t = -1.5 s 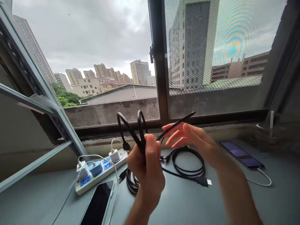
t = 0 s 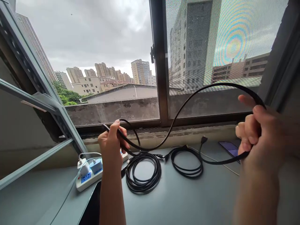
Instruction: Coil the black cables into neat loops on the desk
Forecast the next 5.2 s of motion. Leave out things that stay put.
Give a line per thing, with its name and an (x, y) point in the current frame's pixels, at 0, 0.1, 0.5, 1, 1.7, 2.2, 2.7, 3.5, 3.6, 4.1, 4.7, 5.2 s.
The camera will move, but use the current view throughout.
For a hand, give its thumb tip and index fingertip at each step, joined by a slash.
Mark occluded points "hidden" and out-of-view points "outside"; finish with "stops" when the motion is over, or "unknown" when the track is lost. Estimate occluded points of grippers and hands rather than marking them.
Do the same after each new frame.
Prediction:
black HDMI cable: (171, 128) (173, 128) (165, 140) (162, 144) (177, 139) (187, 131) (174, 140) (178, 138) (178, 141) (184, 140) (184, 120) (174, 121)
left hand: (120, 120)/(123, 136) (127, 121)/(132, 136) (150, 130)/(157, 132) (142, 127)/(160, 135) (161, 132)/(165, 144) (174, 131)/(161, 111) (155, 125)/(150, 142) (155, 124)/(157, 134) (153, 124)/(156, 135) (173, 138)/(174, 151) (167, 126)/(171, 127) (155, 120)/(159, 128)

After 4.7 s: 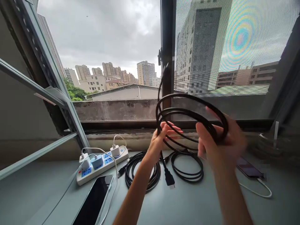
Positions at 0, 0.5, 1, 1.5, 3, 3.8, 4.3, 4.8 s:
black HDMI cable: (188, 122) (178, 122) (170, 133) (171, 136) (165, 130) (162, 135) (164, 137) (165, 133)
left hand: (171, 126)/(174, 128) (159, 120)/(162, 128) (161, 124)/(158, 131) (157, 118)/(156, 134) (152, 121)/(144, 142) (149, 122)/(141, 138) (152, 116)/(144, 135) (149, 117)/(146, 133)
right hand: (194, 127)/(200, 114) (187, 118)/(190, 108) (175, 126)/(178, 109) (177, 123)/(175, 118) (172, 130)/(175, 139) (169, 133)/(174, 147) (171, 125)/(173, 134) (172, 122)/(173, 128)

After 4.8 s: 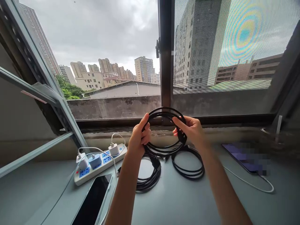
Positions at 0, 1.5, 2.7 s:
black HDMI cable: (164, 131) (170, 140) (188, 158)
left hand: (147, 114)/(143, 131) (161, 121)/(156, 136) (173, 154)/(175, 144)
right hand: (172, 118)/(173, 125) (173, 130)/(171, 122) (183, 143)/(182, 140)

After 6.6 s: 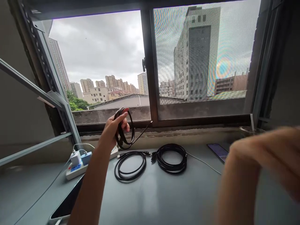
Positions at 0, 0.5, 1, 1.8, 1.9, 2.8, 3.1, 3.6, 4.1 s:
black HDMI cable: (125, 129) (146, 139) (148, 146) (151, 137) (151, 135) (166, 130) (163, 136) (155, 150) (146, 158)
left hand: (129, 114)/(130, 112) (145, 114)/(150, 117) unknown

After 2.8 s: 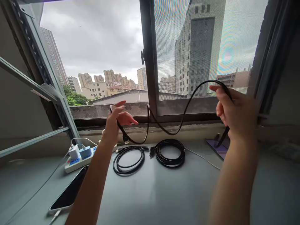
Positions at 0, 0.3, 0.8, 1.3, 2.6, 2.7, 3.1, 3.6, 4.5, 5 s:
black HDMI cable: (164, 125) (162, 130) (154, 145) (143, 153) (165, 133) (165, 136) (165, 128) (165, 125) (163, 124) (167, 124)
left hand: (126, 108)/(130, 103) (145, 114)/(155, 112) (131, 98)/(148, 115) (118, 96)/(115, 121) (137, 104)/(138, 123) (134, 103)/(137, 121) (141, 107)/(139, 125) (157, 119)/(152, 109) (147, 113)/(135, 129) (153, 117)/(141, 131)
right hand: (216, 89)/(209, 88) (179, 95)/(173, 101) (156, 126)/(156, 121) (164, 150)/(169, 147) (152, 132)/(150, 103) (153, 135)/(147, 104) (165, 108)/(159, 98) (159, 109)/(154, 96) (161, 106)/(159, 100) (165, 105)/(162, 101)

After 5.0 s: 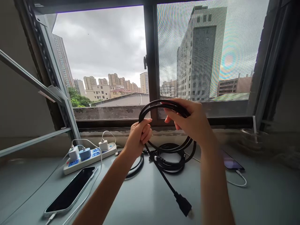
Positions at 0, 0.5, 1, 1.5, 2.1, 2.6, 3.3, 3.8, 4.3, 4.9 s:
black HDMI cable: (166, 128) (165, 122) (165, 114) (160, 116) (165, 132) (165, 134) (165, 133) (166, 131) (164, 132) (163, 131)
left hand: (153, 120)/(141, 134) (155, 122)/(153, 133) (166, 129)/(174, 140) (148, 117)/(149, 121) (154, 123)/(155, 126) (153, 125)/(155, 127) (154, 126)/(147, 132) (148, 114)/(150, 132) (148, 116)/(148, 128) (146, 114)/(150, 118)
right hand: (165, 109)/(162, 105) (169, 102)/(168, 96) (171, 97)/(170, 88) (164, 111)/(166, 107) (162, 121)/(163, 111) (161, 121)/(162, 112) (159, 118)/(160, 109) (167, 113)/(166, 108) (164, 113)/(161, 111) (160, 114)/(159, 110)

